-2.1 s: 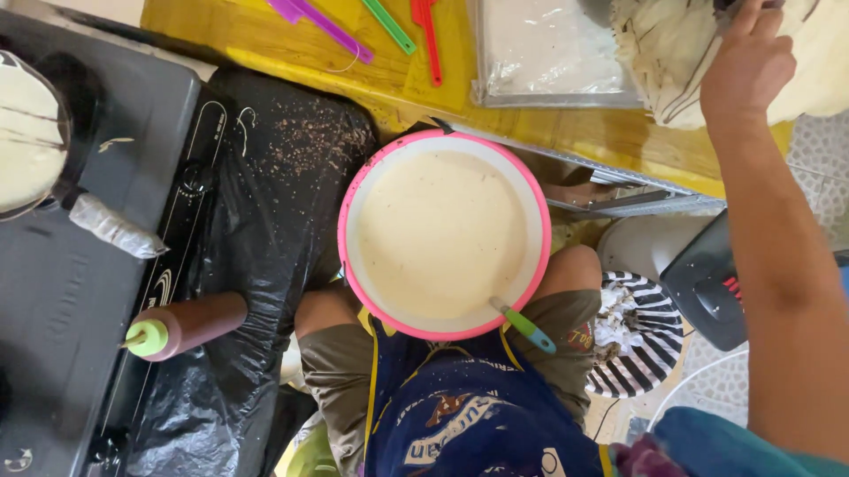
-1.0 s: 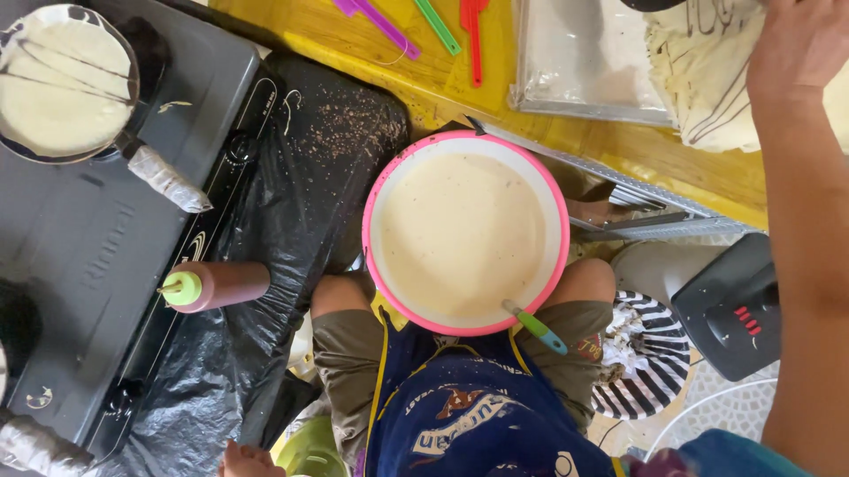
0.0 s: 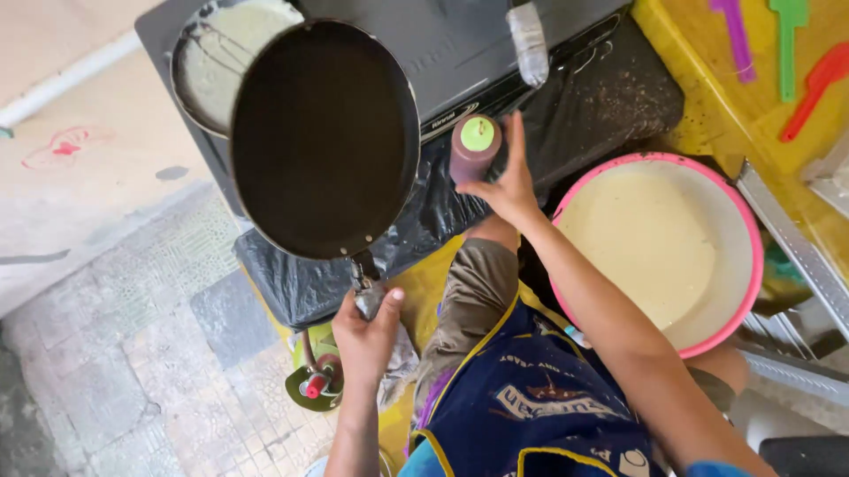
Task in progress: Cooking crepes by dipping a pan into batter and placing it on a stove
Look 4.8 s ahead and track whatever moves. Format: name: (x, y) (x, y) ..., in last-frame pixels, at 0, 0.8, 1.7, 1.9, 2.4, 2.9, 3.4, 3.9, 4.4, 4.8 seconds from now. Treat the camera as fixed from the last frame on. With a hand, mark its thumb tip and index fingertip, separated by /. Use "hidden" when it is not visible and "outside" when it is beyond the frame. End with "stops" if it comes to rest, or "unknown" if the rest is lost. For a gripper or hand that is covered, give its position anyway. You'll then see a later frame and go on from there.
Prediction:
black frying pan with wrapped handle: (326, 146) (629, 265) (379, 169) (425, 158) (631, 184) (764, 354) (718, 161) (687, 174) (581, 160) (602, 200)
chocolate squeeze bottle with green cap: (474, 150) (714, 369) (504, 150) (494, 146) (470, 137) stops
ladle with green handle: (646, 372) (646, 372) (646, 372) (646, 372) (646, 372) (646, 372) (646, 372) (664, 355) (685, 337) (704, 321)
left hand: (402, 294)/(388, 298) (563, 347)/(542, 356) (391, 294)/(405, 286) (416, 303)/(428, 293) (289, 350)/(248, 367) (289, 366)/(288, 375) (291, 365)/(289, 373) (387, 316)/(387, 301) (552, 297)/(546, 291) (529, 276)/(509, 280)
right hand: (453, 193)/(520, 115) (657, 364)/(691, 318) (455, 178)/(528, 135) (431, 286)/(425, 255) (659, 302)/(629, 271) (762, 349)/(766, 326) (735, 296)/(699, 272) (716, 329)/(631, 331) (631, 323)/(652, 312) (718, 345)/(717, 344)

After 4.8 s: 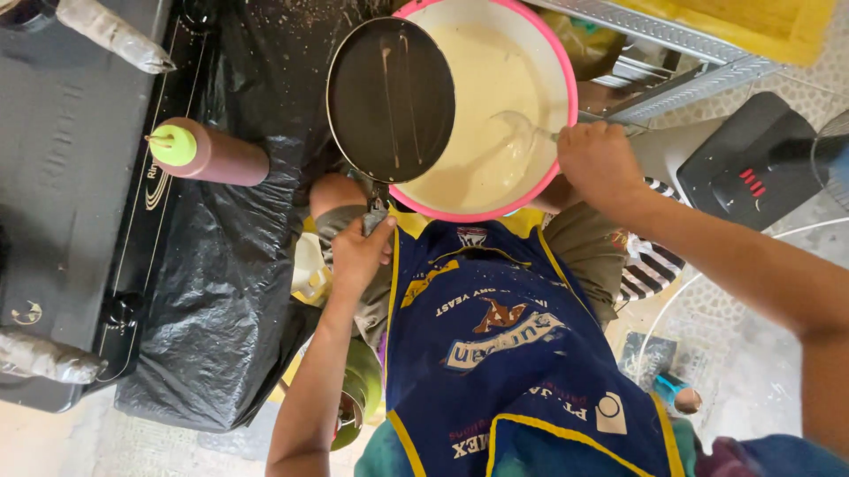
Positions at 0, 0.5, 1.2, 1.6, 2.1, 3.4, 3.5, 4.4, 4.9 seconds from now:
black frying pan with wrapped handle: (390, 103) (439, 94) (418, 97) (463, 67) (509, 119) (515, 117) (510, 117) (473, 119) (437, 41)
ladle with green handle: (550, 135) (577, 128) (522, 75) (524, 128) (546, 106) (580, 92) (595, 80) (524, 200) (546, 210)
left hand: (393, 221)/(384, 237) (412, 190)/(404, 213) (404, 194)/(416, 217) (454, 168)/(461, 194) (468, 216)/(461, 234) (469, 224)/(466, 244) (462, 222)/(458, 242) (398, 199)/(387, 204) (419, 189)/(404, 209)
right hand: (580, 143)/(580, 142) (656, 163)/(657, 128) (609, 139)/(606, 99) (598, 185)/(595, 151) (599, 171)/(608, 135) (638, 172)/(647, 135) (647, 169)/(661, 127) (552, 217)/(550, 203) (346, 130)/(318, 100)

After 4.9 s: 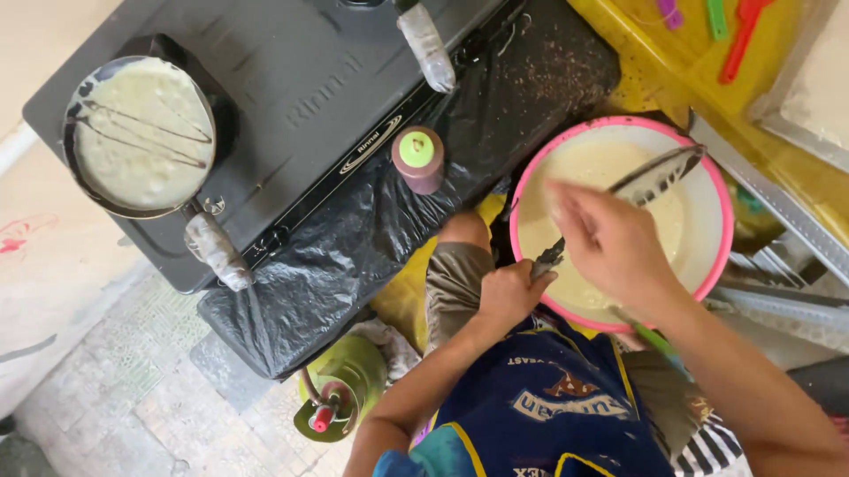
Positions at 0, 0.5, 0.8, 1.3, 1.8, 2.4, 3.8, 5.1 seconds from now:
black frying pan with wrapped handle: (650, 182) (457, 3) outside outside stops
black frying pan with wrapped handle: (421, 37) outside outside outside outside (584, 73) (620, 265) (567, 186)
chocolate squeeze bottle with green cap: (419, 160) (419, 160) (419, 160) (419, 160) (419, 160) (419, 160) (733, 339) (442, 173)
red spatula: (743, 33) (743, 33) (743, 33) (743, 33) (743, 33) (743, 33) hidden (743, 81)
left hand: (551, 275)/(525, 283) (503, 112)/(513, 132) (425, 3)/(445, 26) (416, 95)/(471, 80) (500, 247)/(525, 257) (676, 308)/(650, 251) (552, 343)/(535, 359) (513, 313)/(509, 331)
right hand: (561, 220)/(551, 186) outside (807, 72)/(728, 42) outside outside (672, 230)/(629, 256) (680, 334)/(736, 300) (749, 112)/(756, 87)

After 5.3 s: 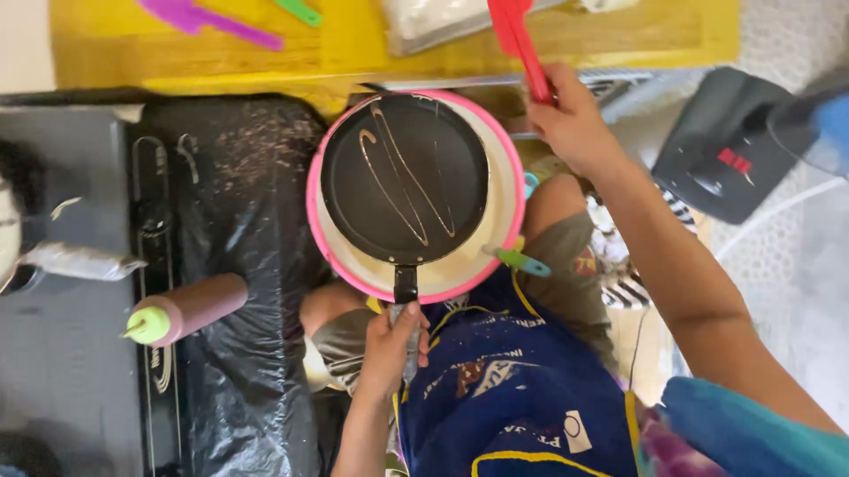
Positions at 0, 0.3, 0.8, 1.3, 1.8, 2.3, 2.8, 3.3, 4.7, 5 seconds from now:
black frying pan with wrapped handle: (405, 182) (579, 220) (670, 258) (310, 206) (334, 205) (372, 208) (374, 183) (336, 195) (437, 188) (421, 195)
ladle with green handle: (513, 258) (513, 258) (513, 258) (513, 258) (510, 216) (506, 170) (464, 184) (398, 155) (509, 152) (518, 148)
red spatula: (520, 42) (659, 222) (723, 220) (413, 47) hidden hidden hidden hidden hidden hidden
left hand: (414, 306)/(422, 323) (526, 307)/(518, 336) (579, 325)/(566, 361) (387, 321)/(386, 325) (382, 312)/(382, 325) (386, 306)/(376, 326) (376, 264)/(380, 287) (349, 279)/(373, 292) (440, 300)/(440, 308) (445, 299)/(449, 308)
right hand: (532, 112)/(527, 82) (663, 259)/(671, 244) (712, 284)/(711, 275) (449, 91)/(440, 59) (480, 226)/(486, 186) (556, 162)/(560, 158) (566, 190)/(535, 157) (513, 170)/(479, 143) (596, 202)/(585, 166) (597, 195)/(590, 156)

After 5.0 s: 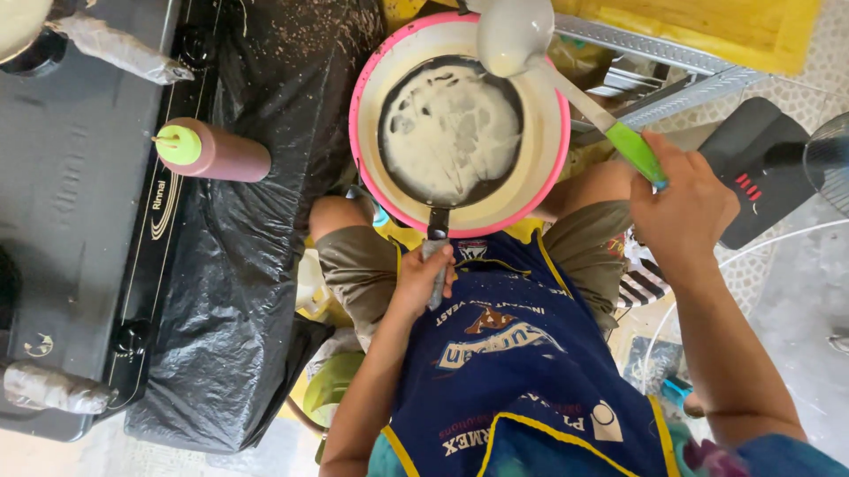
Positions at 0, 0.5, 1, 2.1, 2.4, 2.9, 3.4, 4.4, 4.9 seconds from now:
black frying pan with wrapped handle: (451, 134) (406, 141) (471, 133) (480, 124) (437, 118) (453, 126) (438, 97) outside outside
black frying pan with wrapped handle: (37, 387) (37, 387) (37, 387) (37, 387) (37, 387) (37, 387) (37, 387) outside (406, 19)
ladle with green handle: (578, 101) (539, 122) (547, 100) (556, 114) (565, 141) (533, 188) (524, 192) (531, 214) (531, 214)
left hand: (447, 251)/(448, 262) (417, 247)/(410, 267) (458, 239)/(461, 255) (452, 244)/(447, 254) (394, 224)/(358, 222) (378, 208)/(364, 205) (410, 214)/(391, 216) outside/(55, 351) outside
right hand: (643, 176)/(651, 130) (601, 168)/(590, 143) (617, 174)/(616, 133) (620, 194)/(632, 154) (617, 193)/(618, 162) (570, 215)/(554, 197) (542, 210)/(538, 174) outside (531, 187)/(480, 161)

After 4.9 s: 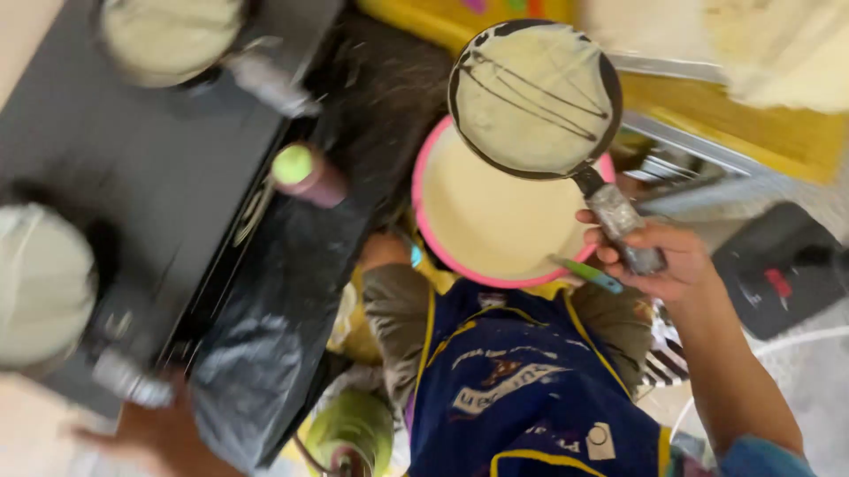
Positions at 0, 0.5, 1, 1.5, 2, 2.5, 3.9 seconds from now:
black frying pan with wrapped handle: (536, 103) outside (828, 16) (272, 222) (293, 267) (546, 229) (163, 275)
chocolate squeeze bottle with green cap: (309, 175) (309, 175) (309, 175) (346, 174) (387, 173) (618, 231) (351, 194)
left hand: (81, 428)/(91, 374) (273, 343)/(308, 329) (480, 280)/(485, 281) (448, 334)/(424, 292) (383, 376)/(381, 378) (523, 322)/(515, 331) (343, 374)/(335, 372)
right hand: (638, 244)/(588, 218) (823, 86)/outside (810, 67)/outside (431, 290)/(418, 322) (377, 190)/(382, 130) (590, 248)/(606, 199) (343, 230)/(347, 166)

